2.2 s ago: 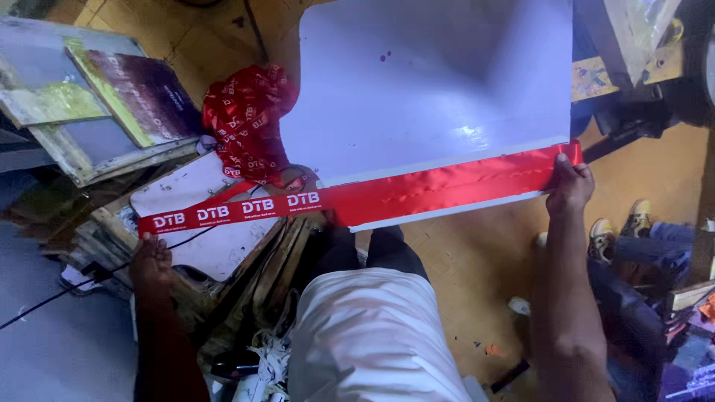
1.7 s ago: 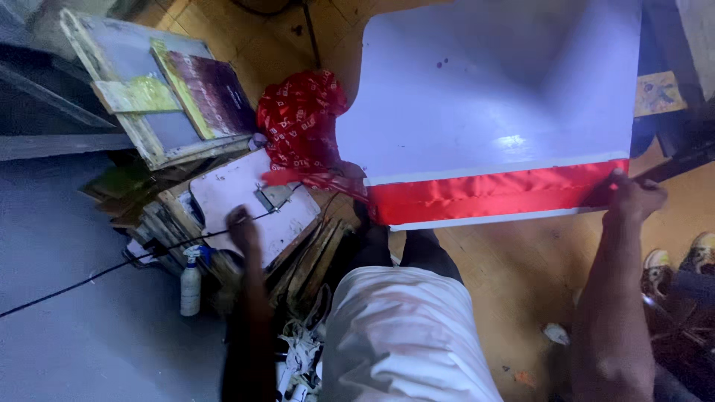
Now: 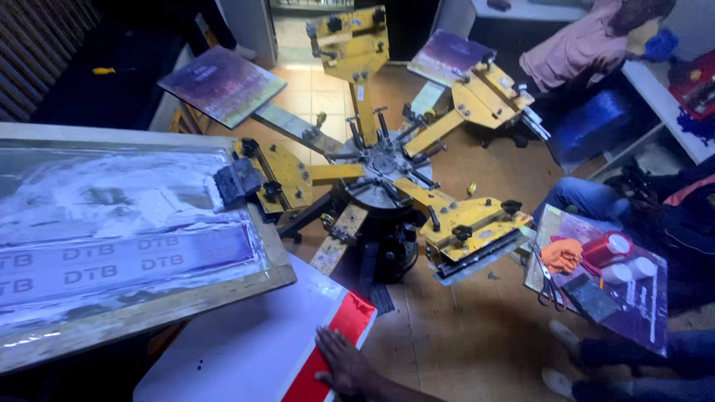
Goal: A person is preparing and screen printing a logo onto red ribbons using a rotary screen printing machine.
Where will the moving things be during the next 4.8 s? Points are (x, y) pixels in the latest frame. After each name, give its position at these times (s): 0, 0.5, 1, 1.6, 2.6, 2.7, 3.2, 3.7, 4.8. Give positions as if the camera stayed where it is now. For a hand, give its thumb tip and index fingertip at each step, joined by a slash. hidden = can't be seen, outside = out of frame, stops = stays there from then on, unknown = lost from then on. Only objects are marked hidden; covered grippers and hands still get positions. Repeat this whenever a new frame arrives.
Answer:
red satin ribbon: (318, 352) (323, 348) (327, 346) (289, 395) outside outside outside hidden hidden
wooden screen printing frame with DTB stencil: (106, 234) (106, 234) (106, 234) (106, 234) (72, 245) (64, 256) (125, 338) outside (234, 387)
small dark squeegee: (237, 182) (237, 182) (237, 182) (237, 182) (237, 182) (237, 182) (237, 182) (237, 182) (256, 342)
right hand: (312, 383)/(313, 343) (317, 376)/(318, 337) outside/(295, 389) (325, 340)/(336, 308) (234, 295)/(221, 284) (234, 295)/(226, 289) (306, 350)/(305, 333) (365, 393)/(376, 366) (256, 337)/(266, 324)

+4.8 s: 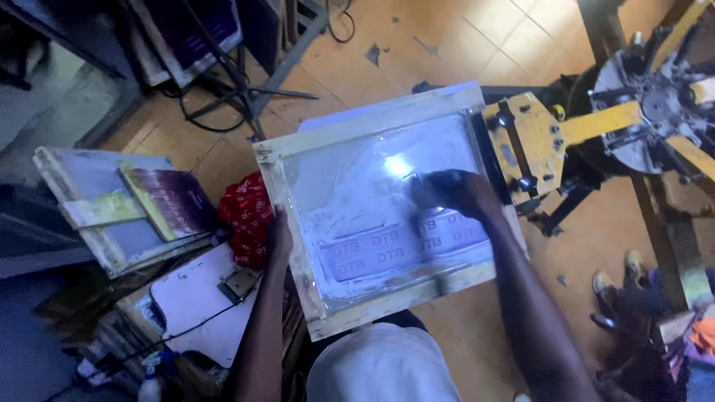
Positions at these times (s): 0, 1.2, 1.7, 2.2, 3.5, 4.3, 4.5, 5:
wooden screen printing frame with DTB stencil: (385, 207) (371, 187) (368, 187) (363, 185) (367, 186) (372, 193) (372, 190) (372, 197)
small dark squeegee: (433, 190) (457, 212) (304, 236) (478, 208) (338, 221) (450, 186) (389, 195) (457, 161)
left hand: (283, 211)/(282, 215) (280, 193)/(284, 204) (281, 195)/(282, 204) (277, 192)/(286, 208) (279, 193)/(285, 207) (281, 199)/(286, 212) stops
right hand: (440, 187)/(446, 181) (473, 218)/(486, 217) (319, 262)/(336, 250) (488, 223)/(502, 214) (361, 250)/(366, 234) (464, 195)/(478, 191) (414, 204)/(424, 201) (478, 162)/(488, 154)

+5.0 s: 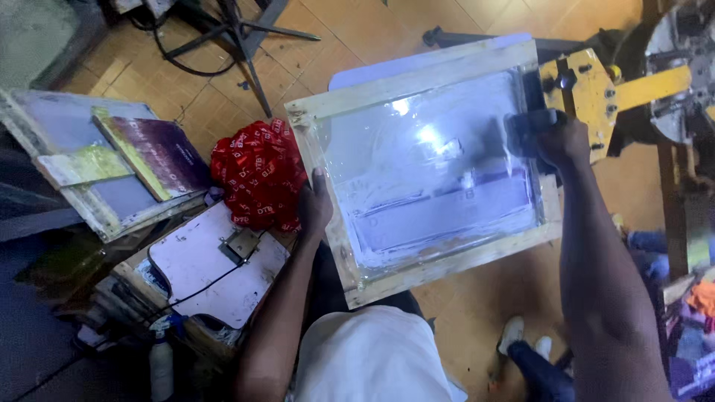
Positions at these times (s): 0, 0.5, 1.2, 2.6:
wooden screen printing frame with DTB stencil: (425, 168) (433, 168) (442, 184) (559, 92)
small dark squeegee: (530, 132) (576, 135) stops
left hand: (317, 167)/(319, 184) (315, 181)/(314, 184) (332, 288)/(341, 285) (355, 248)/(366, 254)
right hand: (537, 131)/(545, 122) (492, 201)/(500, 182) (396, 340)/(397, 337) (515, 256)/(550, 240)

